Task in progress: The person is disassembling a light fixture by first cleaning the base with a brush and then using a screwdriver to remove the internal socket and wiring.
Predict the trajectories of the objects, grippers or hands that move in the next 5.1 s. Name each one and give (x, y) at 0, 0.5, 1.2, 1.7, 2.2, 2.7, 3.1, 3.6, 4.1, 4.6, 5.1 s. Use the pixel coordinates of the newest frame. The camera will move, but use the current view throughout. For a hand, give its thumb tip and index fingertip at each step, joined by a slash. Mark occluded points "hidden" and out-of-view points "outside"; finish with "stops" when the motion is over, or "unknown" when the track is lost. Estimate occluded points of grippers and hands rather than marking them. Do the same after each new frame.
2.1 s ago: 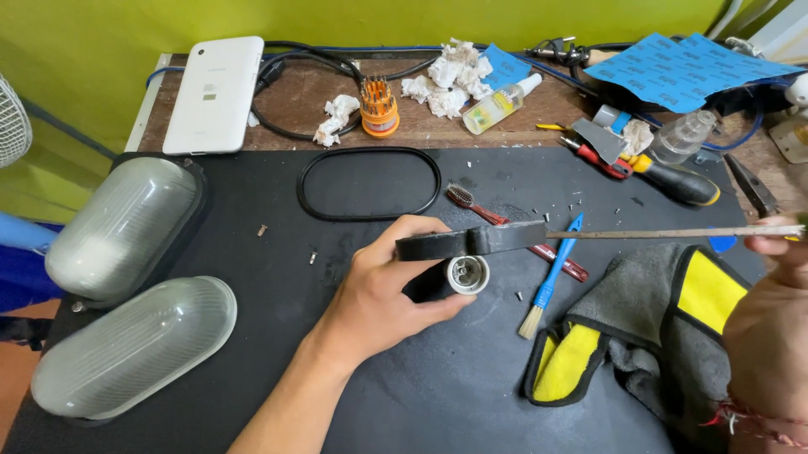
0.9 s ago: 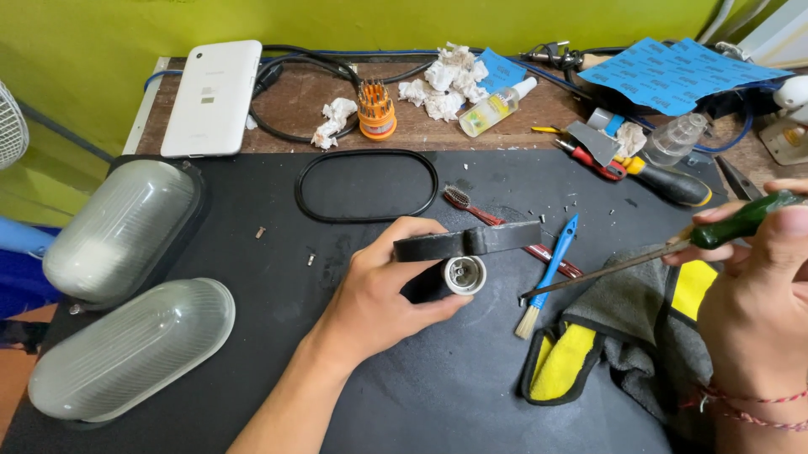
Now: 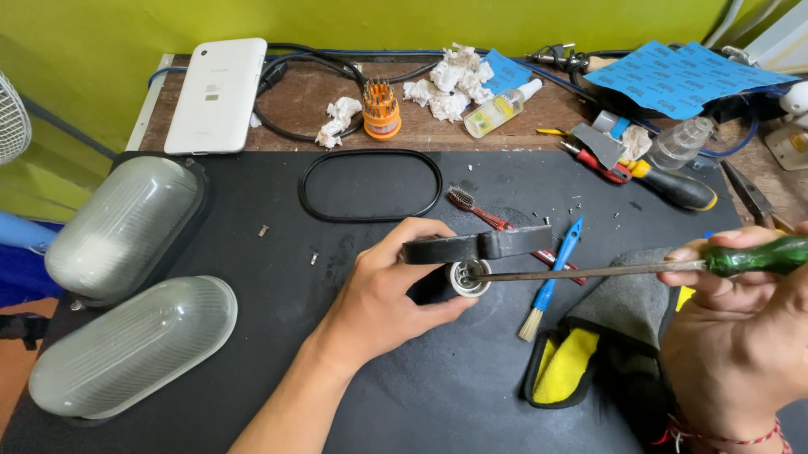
long green-handled screwdriver: (669, 266) (652, 299) (624, 348) (613, 371) (607, 367) (608, 357) (608, 362) (599, 372) (586, 376) (618, 373) (607, 361)
right hand: outside/(790, 226) (792, 358)/(767, 278) (750, 377)/(655, 356) (755, 412)/(651, 379) (732, 406)/(642, 371) (727, 385)/(644, 355) (717, 391)/(652, 364) (723, 411)/(637, 379) (689, 421)/(613, 372) (696, 440)/(665, 371) (753, 389)/(654, 367)

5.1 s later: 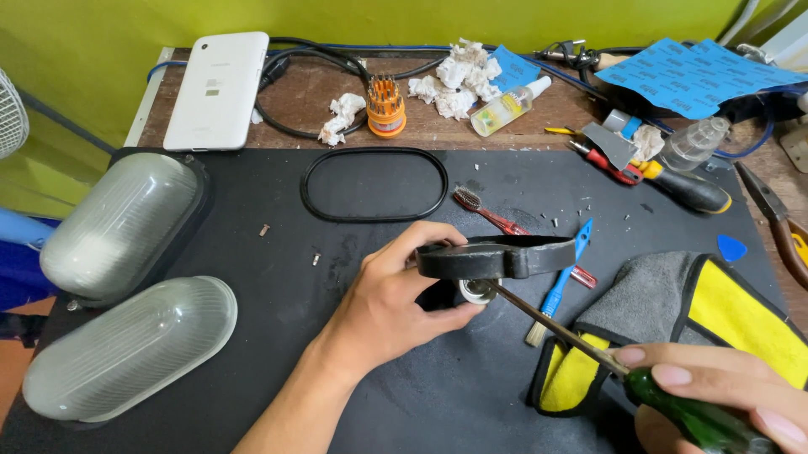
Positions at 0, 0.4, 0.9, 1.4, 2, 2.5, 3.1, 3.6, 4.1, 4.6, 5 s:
long green-handled screwdriver: (619, 368) (611, 363) (594, 302) (584, 283) (559, 299) (556, 282) (564, 288) (541, 301) (559, 302) (547, 307) (555, 293)
right hand: (774, 401)/(667, 375) (697, 401)/(634, 356) (609, 358)/(689, 253) (614, 321)/(661, 240) (595, 352)/(646, 310) (585, 318)/(628, 266) (590, 324)/(673, 287) (612, 312)/(611, 266) (632, 330)/(602, 283) (651, 334)/(620, 279) (634, 300)/(583, 275)

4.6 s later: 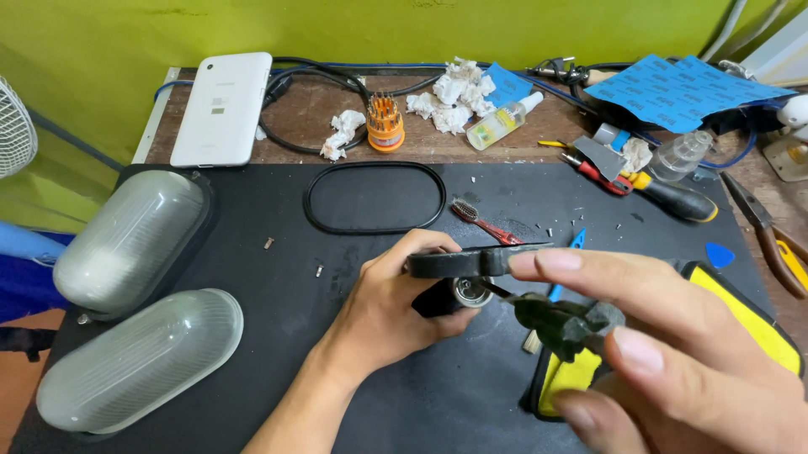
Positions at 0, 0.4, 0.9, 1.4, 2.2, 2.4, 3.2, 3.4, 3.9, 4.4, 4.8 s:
black oval light fixture base with white socket: (477, 267) (482, 272) (480, 268) (477, 265) (479, 262) (483, 266) (475, 255) (481, 265) (456, 241) stops
long green-handled screwdriver: (540, 314) (547, 301) (546, 302) (538, 291) (546, 308) (538, 309) (565, 328) (697, 333) (744, 199) (714, 188) (718, 203)
small metal screw: (549, 232) (549, 232) (549, 232) (549, 232) (549, 232) (549, 232) (549, 232) (549, 232) (549, 232) (549, 232) (567, 242)
left hand: (471, 300)/(459, 272) (472, 303)/(460, 272) (476, 301)/(459, 271) (473, 302)/(460, 266) (474, 302)/(459, 272) (474, 303)/(461, 268) (475, 305)/(469, 263) (473, 303)/(455, 268) (459, 287)/(448, 252) stops
right hand: (634, 338)/(607, 287) (619, 307)/(573, 284) (597, 320)/(635, 280) (565, 325)/(591, 266) (546, 339)/(610, 303) (568, 323)/(566, 276) (603, 356)/(637, 302) (688, 276)/(690, 295) outside (807, 157)/outside outside

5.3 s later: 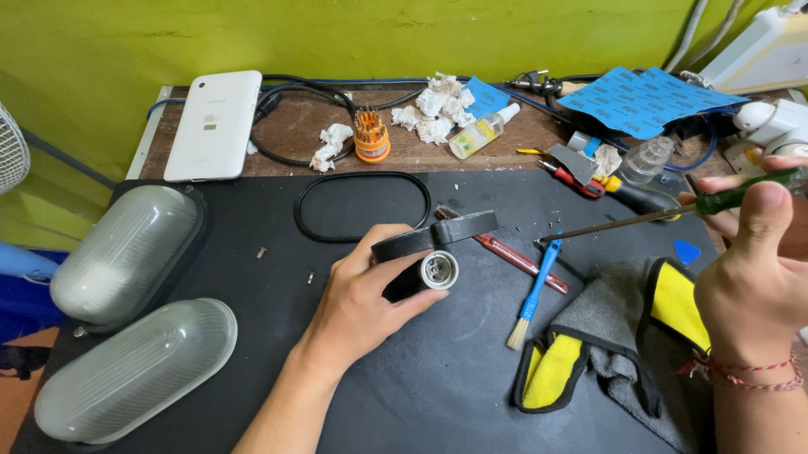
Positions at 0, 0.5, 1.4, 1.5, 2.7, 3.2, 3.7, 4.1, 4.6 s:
black oval light fixture base with white socket: (436, 245) (440, 251) (445, 258) (445, 258) (446, 258) (450, 264) (451, 266) (447, 263) (442, 262)
long green-handled screwdriver: (679, 211) (682, 251) (610, 298) (610, 298) (585, 326) (578, 328) (552, 339) (498, 317) (504, 319)
small metal screw: (537, 245) (510, 270) hidden hidden hidden hidden hidden hidden hidden
left hand: (443, 288)/(427, 255) (442, 288)/(420, 269) (439, 291)/(417, 267) (439, 290)/(417, 265) (437, 289)/(416, 265) (438, 289)/(416, 271) (434, 288)/(415, 271) (435, 292)/(416, 263) (432, 289)/(414, 258)
right hand: (774, 189)/(762, 164) (784, 244)/(769, 223) (724, 337)/(721, 264) (715, 338)/(717, 270) (657, 351)/(651, 321) (642, 351)/(655, 320) (687, 378)/(623, 334) (545, 364)/(551, 312) (576, 360)/(538, 325)

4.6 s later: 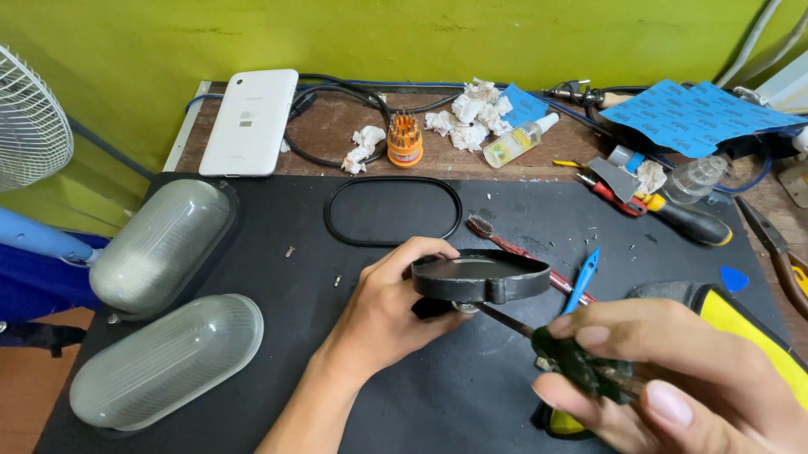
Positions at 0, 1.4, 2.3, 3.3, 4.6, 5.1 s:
right hand: (632, 398)/(588, 355) (610, 373)/(595, 327) (595, 372)/(601, 331) (599, 385)/(595, 339) (563, 378)/(625, 338) (555, 366)/(606, 348)

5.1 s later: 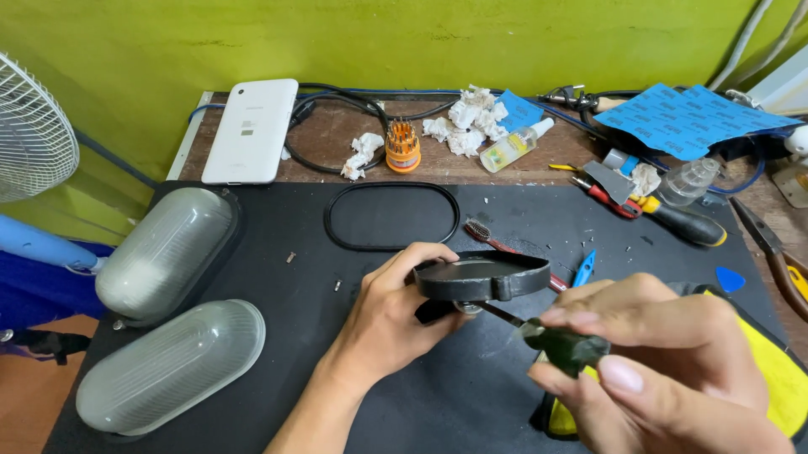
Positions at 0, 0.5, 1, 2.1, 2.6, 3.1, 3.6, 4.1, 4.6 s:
black oval light fixture base with white socket: (481, 277) (476, 274) (478, 280) (469, 273) (467, 274) (464, 270) (434, 226) (442, 271) (449, 283)
long green-handled screwdriver: (540, 334) (535, 330) (545, 339) (526, 333) (520, 348) (550, 338) (716, 272) (690, 289) hidden
left hand: (469, 307)/(453, 281) (467, 305)/(452, 273) (471, 307)/(454, 271) (467, 307)/(452, 263) (462, 305)/(453, 272) (464, 304)/(452, 274) (459, 297)/(442, 254) (446, 263)/(449, 260) (427, 248)/(447, 263)
right hand: (550, 362)/(595, 341) (575, 375)/(601, 346) (596, 381)/(587, 342) (570, 361)/(569, 324) (560, 379)/(506, 334) (632, 323)/(573, 292) (763, 382)/(747, 315) (758, 333)/(702, 270) unknown

